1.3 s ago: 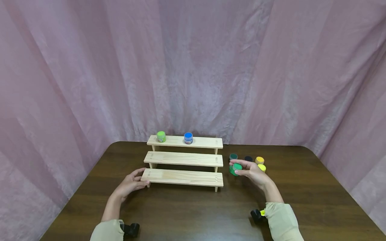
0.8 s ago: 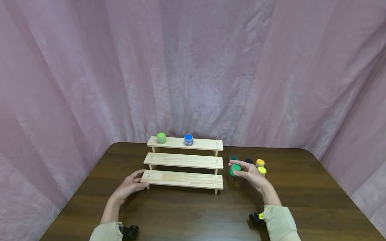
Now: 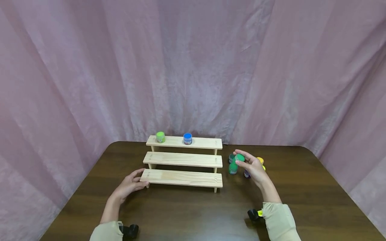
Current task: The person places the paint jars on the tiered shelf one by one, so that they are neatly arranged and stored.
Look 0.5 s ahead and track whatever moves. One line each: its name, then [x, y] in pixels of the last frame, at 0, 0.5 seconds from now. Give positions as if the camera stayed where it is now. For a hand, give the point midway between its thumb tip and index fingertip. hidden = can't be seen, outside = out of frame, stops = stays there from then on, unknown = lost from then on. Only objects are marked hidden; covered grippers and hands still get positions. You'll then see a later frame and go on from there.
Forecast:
green paint jar: [239, 159] [231, 146]
right hand: [233, 155] [225, 141]

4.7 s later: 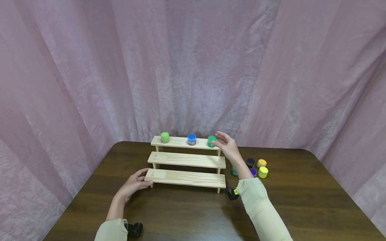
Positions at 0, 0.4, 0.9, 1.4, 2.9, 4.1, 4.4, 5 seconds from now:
right hand: [213, 136] [224, 139] [241, 145] [253, 149] [262, 161] [260, 168] stops

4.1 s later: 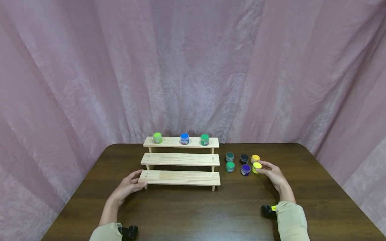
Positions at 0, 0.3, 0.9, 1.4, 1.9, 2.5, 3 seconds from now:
lemon yellow paint jar: [257, 167] [257, 168] [257, 166] [258, 163] [257, 159] [249, 153] [236, 154]
right hand: [254, 165] [254, 165] [255, 163] [256, 160] [255, 154] [247, 149] [235, 151]

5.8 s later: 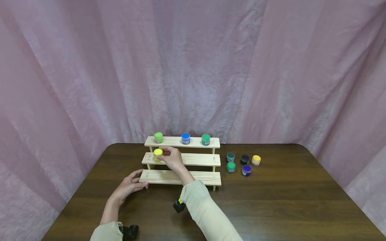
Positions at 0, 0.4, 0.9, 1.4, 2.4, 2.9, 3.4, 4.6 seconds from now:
right hand: [156, 151] [155, 151] [156, 151] [160, 150] [175, 152] [187, 150] [199, 150] [236, 147]

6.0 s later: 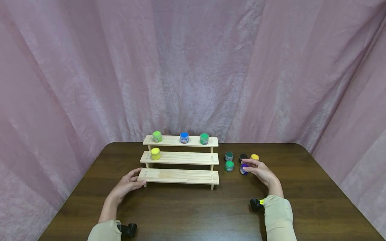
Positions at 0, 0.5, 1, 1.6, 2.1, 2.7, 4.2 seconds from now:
purple paint jar: [244, 169] [244, 169] [245, 168] [243, 167] [243, 163] [242, 156] [210, 144]
right hand: [240, 163] [240, 166] [240, 165] [239, 163] [240, 159] [239, 152] [207, 140]

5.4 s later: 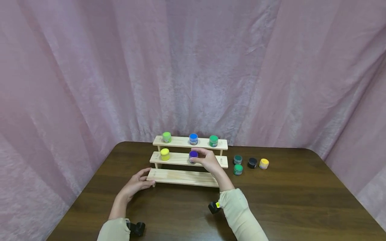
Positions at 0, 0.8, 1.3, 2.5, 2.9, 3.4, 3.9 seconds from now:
right hand: [189, 153] [188, 154] [188, 154] [204, 148] [214, 146] [234, 144] [237, 150]

